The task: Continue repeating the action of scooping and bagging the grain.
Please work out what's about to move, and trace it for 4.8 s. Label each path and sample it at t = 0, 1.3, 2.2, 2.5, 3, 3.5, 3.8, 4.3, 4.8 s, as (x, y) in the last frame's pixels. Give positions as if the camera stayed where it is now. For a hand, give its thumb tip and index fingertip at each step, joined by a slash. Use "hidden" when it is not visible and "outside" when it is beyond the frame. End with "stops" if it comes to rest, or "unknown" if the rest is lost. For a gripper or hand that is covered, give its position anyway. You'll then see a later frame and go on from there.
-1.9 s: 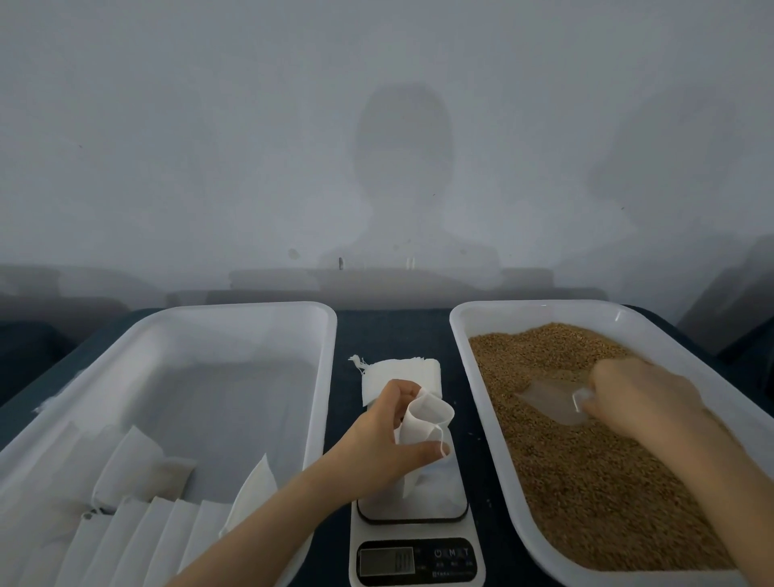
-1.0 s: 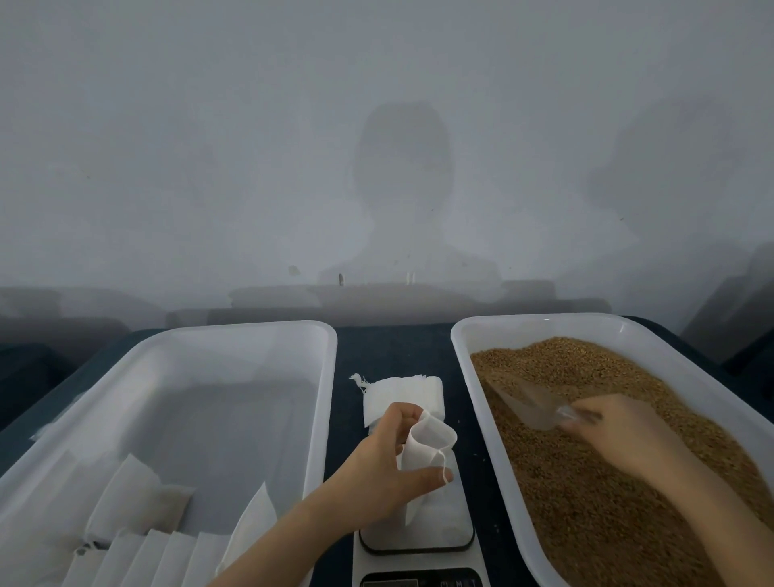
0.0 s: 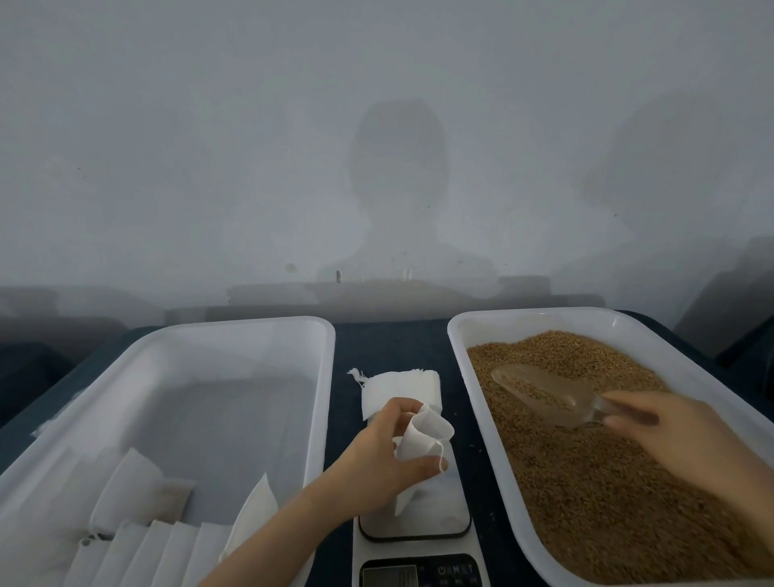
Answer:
clear plastic scoop: (550, 397) (479, 426) (470, 420) (463, 415) (438, 405) (540, 353) (559, 407) (529, 414) (530, 397)
left hand: (446, 459)/(428, 407) (448, 464)/(430, 412) (456, 470)/(435, 419) (455, 467)/(431, 416) (444, 459)/(417, 413) stops
right hand: (601, 427)/(583, 402) (524, 404)/(501, 378) (507, 376)/(493, 375) (494, 367)/(486, 372) (480, 363)/(458, 369) (613, 359)/(597, 342) (611, 396)/(573, 392) (570, 411)/(552, 403) (566, 408)/(563, 389)

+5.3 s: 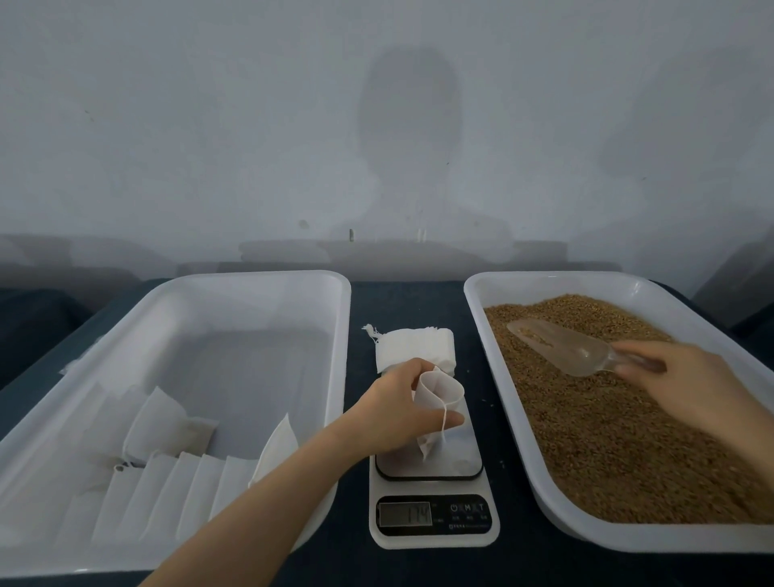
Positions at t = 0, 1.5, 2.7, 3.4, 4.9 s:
clear plastic scoop: (564, 347) (486, 362) (597, 388) (564, 390) (495, 352)
right hand: (609, 372)/(599, 345) (529, 321)/(496, 304) (650, 382)/(605, 357) (606, 394)/(592, 369) (537, 313)/(504, 298)

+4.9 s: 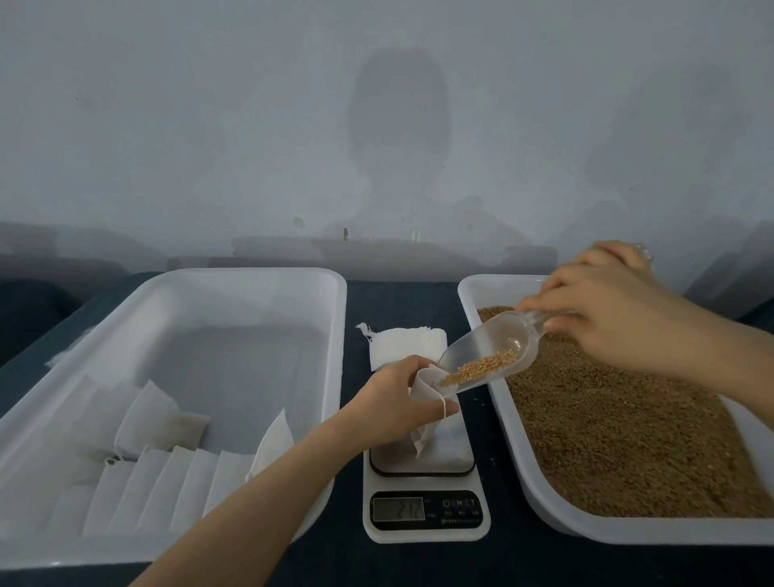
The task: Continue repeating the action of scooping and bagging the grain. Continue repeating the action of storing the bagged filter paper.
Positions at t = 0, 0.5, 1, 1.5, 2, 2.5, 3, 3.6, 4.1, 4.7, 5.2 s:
clear plastic scoop: (492, 351) (479, 349) (536, 349) stops
white filter paper bag: (432, 401) (431, 400) (430, 404) (432, 400) (437, 407) (434, 399) (426, 402) (427, 403) (425, 405) (425, 404) (429, 418)
left hand: (456, 399)/(442, 364) (455, 398)/(440, 365) (453, 396)/(440, 363) (454, 398)/(440, 366) (414, 398)/(422, 351) (411, 372)/(426, 374) (390, 385)/(404, 375) (406, 394)/(406, 382) (409, 397)/(405, 382) (414, 398)/(407, 390) (433, 408)/(437, 396)
right hand: (531, 315)/(500, 300) (562, 322)/(511, 312) (559, 369)/(564, 355) (467, 379)/(459, 359) (450, 386)/(450, 388) (458, 381)/(452, 380) (451, 381)/(438, 348) (450, 384)/(441, 352) (450, 386)/(441, 353) (442, 393)/(437, 374) (433, 401)/(426, 395)

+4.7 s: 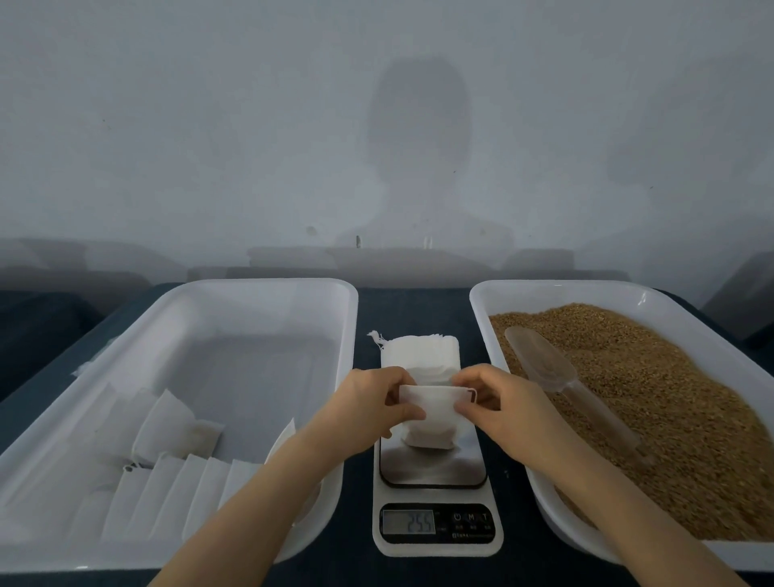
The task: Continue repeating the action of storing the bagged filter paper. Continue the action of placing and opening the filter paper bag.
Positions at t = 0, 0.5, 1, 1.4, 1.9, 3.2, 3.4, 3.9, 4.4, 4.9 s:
white filter paper bag: (432, 415) (436, 429) (237, 368) (204, 431) (194, 429) stops
white filter paper bag: hidden hidden hidden hidden hidden (428, 354) (402, 313) (429, 394) (435, 392) (436, 403)
left hand: (424, 408)/(416, 399) (443, 418)/(446, 406) (224, 363)/(222, 377) (179, 429)/(176, 428) (301, 343)/(319, 329) (414, 353)/(404, 350) (388, 318)/(387, 320) (405, 372)/(409, 390) (440, 386)/(444, 403) (442, 396)/(435, 401)
right hand: (452, 403)/(446, 384) (441, 411)/(434, 405) (466, 373)/(453, 377) (468, 375)/(457, 380) (469, 372)/(461, 379) (475, 372)/(465, 381) (476, 371)/(466, 376) (446, 402)/(453, 404) (434, 405)/(460, 413) (441, 403)/(446, 418)

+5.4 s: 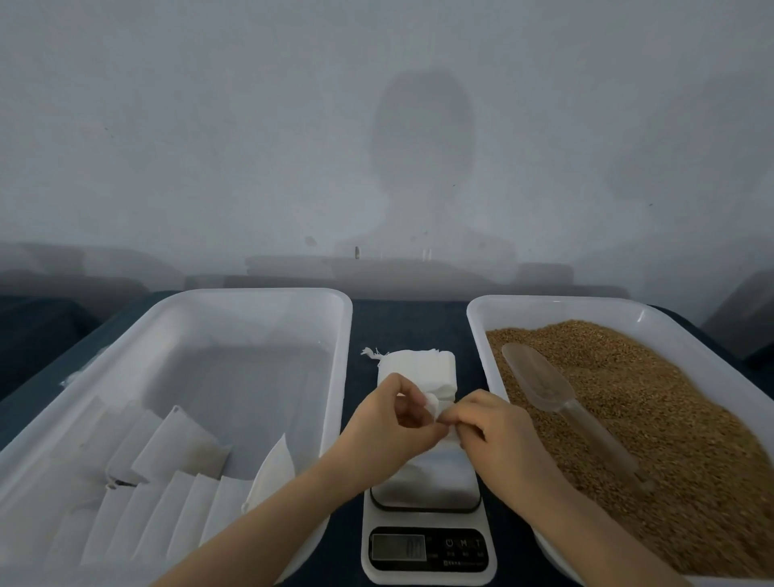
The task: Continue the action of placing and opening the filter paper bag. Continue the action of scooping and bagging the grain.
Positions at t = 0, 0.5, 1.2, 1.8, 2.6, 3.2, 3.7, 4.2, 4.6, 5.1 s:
clear plastic scoop: (539, 378) (539, 378) (539, 378) (539, 378) (542, 375) (535, 384) (540, 364) (552, 377) (542, 361) (502, 415)
white filter paper bag: (435, 414) (425, 410) (438, 418) (440, 428) (434, 441) (440, 456) (437, 446) (438, 442) (439, 441) (431, 436)
left hand: (451, 427)/(429, 406) (417, 384)/(405, 367) (436, 393)/(418, 363) (462, 442)/(457, 399) (465, 453)/(446, 387) (469, 482)/(460, 418) (464, 470)/(455, 403) (460, 468)/(449, 394) (461, 465)/(448, 390) (461, 453)/(444, 379)
right hand: (453, 417)/(436, 423) (451, 410)/(439, 401) (445, 416)/(448, 422) (461, 392)/(451, 406) (567, 394)/(583, 411) (550, 382)/(567, 396) (565, 380)/(571, 402) (586, 405)/(590, 417) (595, 407)/(578, 376) (572, 436)/(538, 403)

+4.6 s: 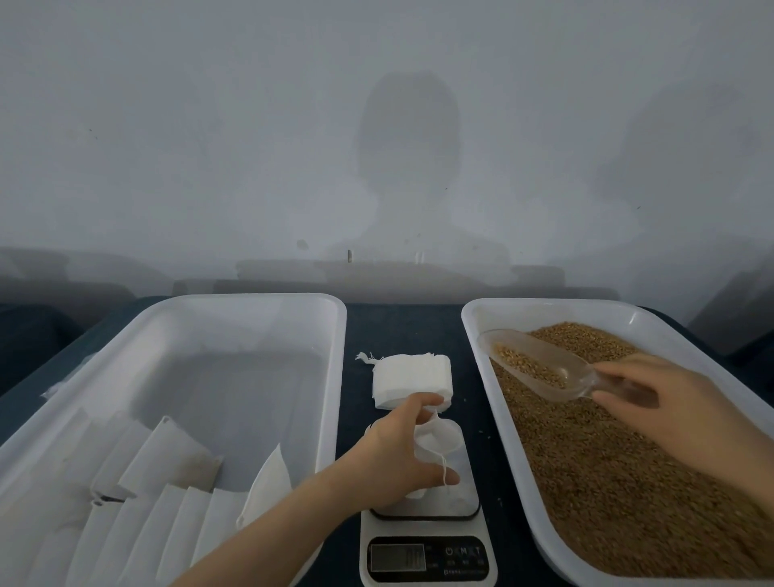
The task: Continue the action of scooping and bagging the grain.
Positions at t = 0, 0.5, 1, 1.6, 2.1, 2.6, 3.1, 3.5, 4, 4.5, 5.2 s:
clear plastic scoop: (539, 366) (502, 421) (506, 430) (497, 425) (477, 404) (453, 395) (559, 351) (553, 398) (531, 385) (549, 374) (518, 389)
white filter paper bag: (437, 448) (429, 443) (435, 441) (436, 444) (435, 441) (425, 437) (424, 438) (425, 439) stops
left hand: (459, 472)/(444, 395) (460, 460)/(441, 385) (461, 457)/(442, 382) (470, 471)/(457, 389) (465, 460)/(446, 398) (451, 447)/(429, 390) (451, 448)/(429, 401) (452, 446)/(428, 402) (452, 447)/(428, 402) (451, 448)/(428, 405) (451, 450)/(433, 407)
right hand: (593, 411)/(576, 380) (572, 442)/(538, 409) (566, 447)/(532, 415) (544, 420)/(527, 412) (506, 351)/(527, 371) (502, 345)/(483, 360) (603, 347)/(608, 354) (589, 396)/(600, 411) (555, 387)/(567, 410) (581, 394)/(578, 379) (581, 396)/(556, 365)

